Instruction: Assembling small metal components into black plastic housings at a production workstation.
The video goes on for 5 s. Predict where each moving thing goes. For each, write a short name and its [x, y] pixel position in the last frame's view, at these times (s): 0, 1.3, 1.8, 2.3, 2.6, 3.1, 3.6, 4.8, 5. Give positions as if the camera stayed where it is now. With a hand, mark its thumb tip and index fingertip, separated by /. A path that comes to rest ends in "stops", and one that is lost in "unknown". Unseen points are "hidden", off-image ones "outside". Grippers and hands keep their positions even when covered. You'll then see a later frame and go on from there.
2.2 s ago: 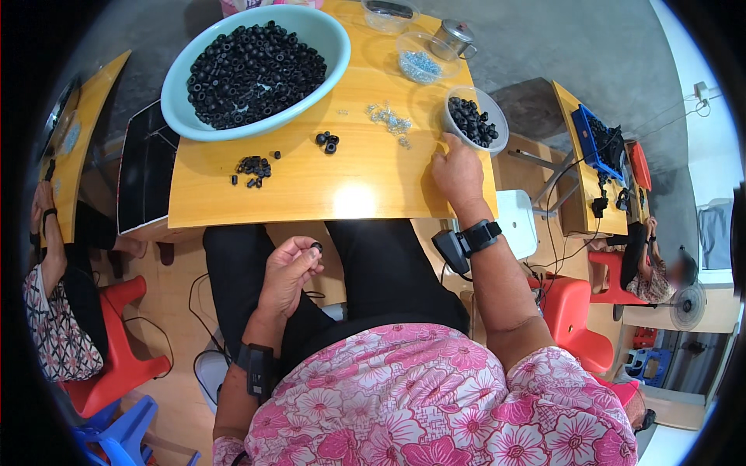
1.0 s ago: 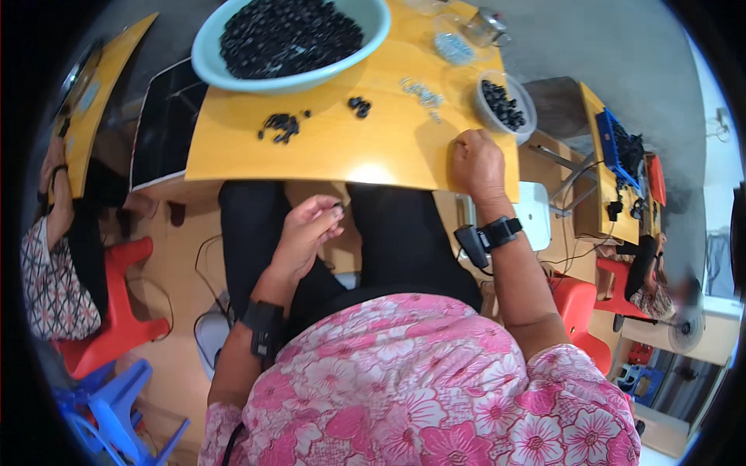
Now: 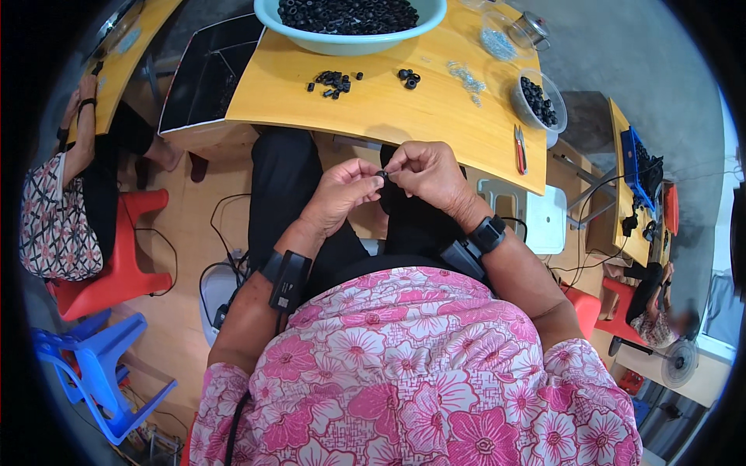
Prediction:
small black plastic insert: hidden hidden hidden hidden hidden [407, 79] [417, 106] hidden hidden
right hand: [394, 177]/[391, 173] [387, 179]/[384, 172] [434, 100]/[431, 94] [420, 75]/[413, 70] [421, 78]/[408, 72] [417, 81]/[408, 75] [427, 109]/[422, 104] [394, 169]/[391, 162] [392, 172]/[389, 162]

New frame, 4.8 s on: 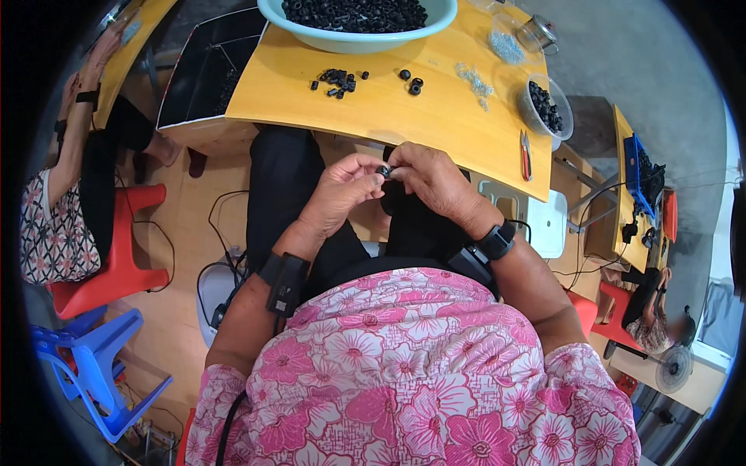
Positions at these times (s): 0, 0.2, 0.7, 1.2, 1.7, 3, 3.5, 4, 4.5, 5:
black plastic ring housing: [382, 171] [385, 175] [379, 171] [383, 176] [383, 177] [383, 177] [381, 178] [381, 179] [384, 186] [384, 189]
left hand: [376, 176]/[382, 167] [378, 179]/[383, 170] [371, 175]/[379, 164] [377, 181]/[380, 176] [379, 183]/[381, 178] [378, 183]/[381, 178] [378, 183]/[381, 178] [377, 183]/[380, 178] [379, 191]/[382, 185] [379, 195]/[383, 188]
right hand: [398, 174]/[395, 166] [395, 176]/[392, 166] [391, 172]/[386, 168] [398, 168]/[392, 168] [398, 170]/[393, 169] [396, 177]/[393, 169] [393, 172]/[388, 174] [395, 172]/[387, 172] [397, 179]/[389, 179] [396, 183]/[382, 188]

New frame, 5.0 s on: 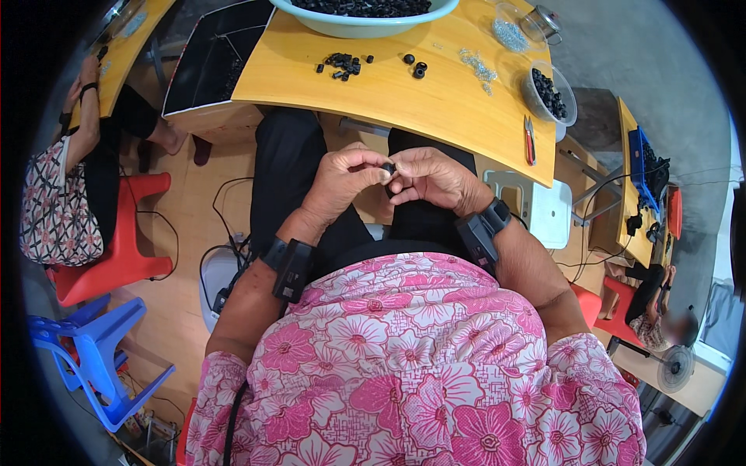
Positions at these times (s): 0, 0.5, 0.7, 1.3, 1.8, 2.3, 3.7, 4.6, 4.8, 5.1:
left hand: [383, 174]/[388, 168] [384, 174]/[390, 164] [383, 174]/[389, 165] [390, 175]/[393, 149] [395, 178]/[395, 152] [395, 174]/[398, 154] [391, 170]/[395, 148] [384, 173]/[388, 163] stops

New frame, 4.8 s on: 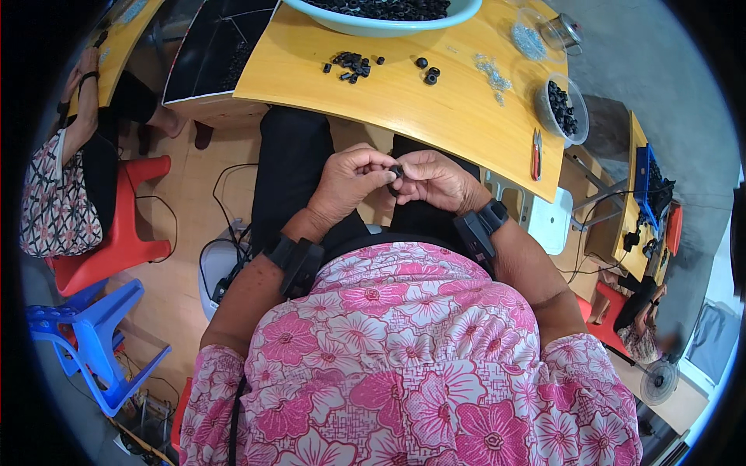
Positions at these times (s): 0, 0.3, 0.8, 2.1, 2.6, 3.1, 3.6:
black plastic ring housing: [396, 171] [395, 169] [393, 170] [397, 162] [511, 118] hidden hidden
left hand: [387, 178]/[392, 168] [387, 176]/[392, 166] [386, 176]/[392, 163] [397, 169]/[406, 157] [383, 169]/[391, 159] [387, 166]/[394, 154] [384, 167]/[394, 154]
right hand: [407, 163]/[392, 172] [407, 163]/[391, 172] [407, 163]/[391, 172] [394, 167]/[386, 167] [508, 125]/[507, 117] [518, 101]/[521, 93] [431, 83]/[441, 70]

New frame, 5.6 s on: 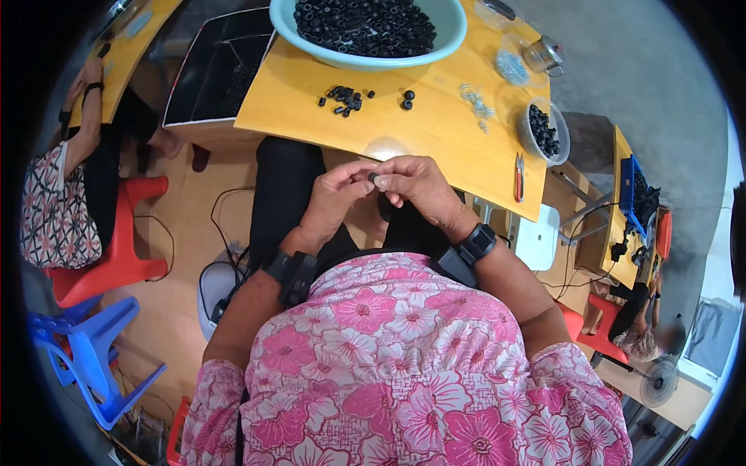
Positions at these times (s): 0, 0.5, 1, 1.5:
left hand: [368, 187]/[375, 171] [366, 194]/[368, 185] stops
right hand: [378, 180]/[373, 180] [436, 150]/[437, 149] [483, 139]/[484, 138] [487, 139]/[485, 139]

